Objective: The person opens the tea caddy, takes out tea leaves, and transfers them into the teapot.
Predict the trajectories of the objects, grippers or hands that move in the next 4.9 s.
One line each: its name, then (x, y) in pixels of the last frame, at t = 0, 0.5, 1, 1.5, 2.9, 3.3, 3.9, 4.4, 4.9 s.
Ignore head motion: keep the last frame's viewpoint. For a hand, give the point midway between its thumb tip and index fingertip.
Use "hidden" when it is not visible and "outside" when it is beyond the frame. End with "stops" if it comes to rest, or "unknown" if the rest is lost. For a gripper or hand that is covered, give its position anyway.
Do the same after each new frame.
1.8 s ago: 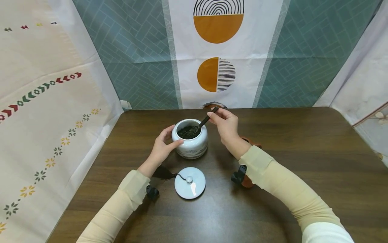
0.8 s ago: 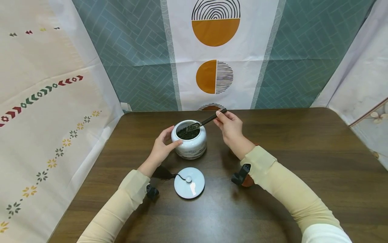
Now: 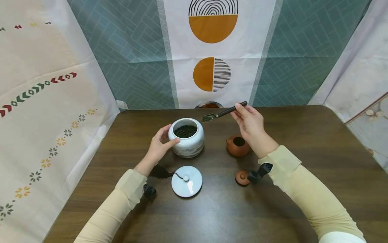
dark wooden tea scoop: (224, 112) (241, 115) (253, 121) (260, 130) (249, 131) (249, 129) (249, 130) (250, 129) (255, 130)
right hand: (235, 103) (252, 108) (265, 115) (271, 123) (251, 120) (252, 119) (251, 122) (255, 120) (264, 121)

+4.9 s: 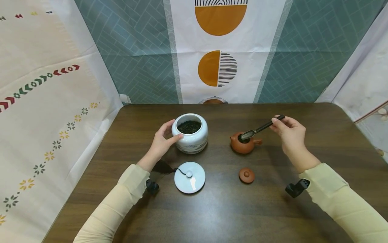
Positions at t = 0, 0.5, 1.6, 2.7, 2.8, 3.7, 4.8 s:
dark wooden tea scoop: (262, 128) (262, 123) (224, 103) (193, 116) (193, 117) (192, 114) (197, 117)
right hand: (271, 119) (275, 117) (235, 94) (196, 107) (197, 107) (187, 112) (193, 110)

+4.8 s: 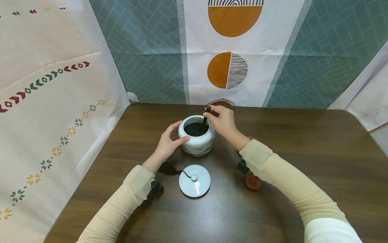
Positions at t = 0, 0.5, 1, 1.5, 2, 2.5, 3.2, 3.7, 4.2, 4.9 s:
dark wooden tea scoop: (206, 119) (207, 119) (208, 119) (211, 118) (213, 118) (219, 116) (245, 116) (267, 126) (275, 132) (271, 132)
right hand: (202, 111) (207, 111) (212, 107) (217, 108) (220, 109) (230, 106) (258, 107) (282, 120) (286, 125) (277, 122)

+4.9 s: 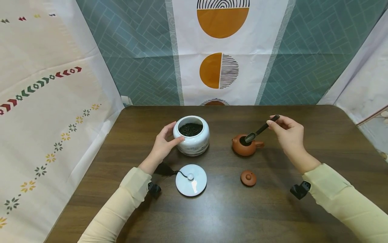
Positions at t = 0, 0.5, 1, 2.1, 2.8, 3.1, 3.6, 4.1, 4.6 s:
dark wooden tea scoop: (262, 129) (273, 128) (284, 130) (299, 147) (289, 157) (287, 159) (286, 163) (286, 165) (288, 166)
left hand: (178, 130) (178, 130) (176, 126) (204, 130) (225, 135) (231, 139) (233, 142) (237, 142) (238, 141)
right hand: (267, 119) (279, 118) (294, 121) (305, 138) (292, 143) (289, 146) (287, 148) (284, 150) (283, 146)

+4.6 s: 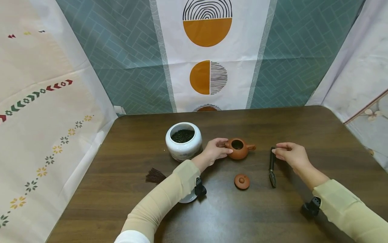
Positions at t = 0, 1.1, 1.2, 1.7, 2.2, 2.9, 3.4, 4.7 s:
dark wooden tea scoop: (272, 167) (255, 163) stops
small brown clay teapot lid: (241, 182) (241, 182) (241, 181) (240, 181) (242, 165) (237, 142) (236, 143) hidden
right hand: (273, 147) (239, 180) (238, 182) (237, 180) (241, 165) (236, 141) (234, 141) (217, 128)

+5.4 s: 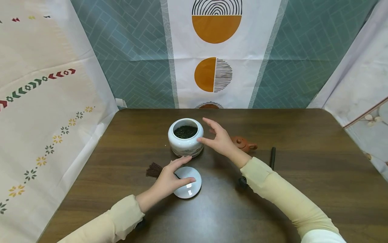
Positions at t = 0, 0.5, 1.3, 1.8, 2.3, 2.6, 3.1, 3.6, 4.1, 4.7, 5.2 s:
white ceramic caddy lid with tassel: (187, 182) (187, 182) (189, 182) (190, 183) (177, 173) (169, 161) (170, 141) (183, 124) (191, 120) (191, 122) (189, 123)
left hand: (191, 169) (187, 178) (190, 182) (190, 183) (175, 172) (167, 158) (165, 139) (176, 123) (184, 119) stops

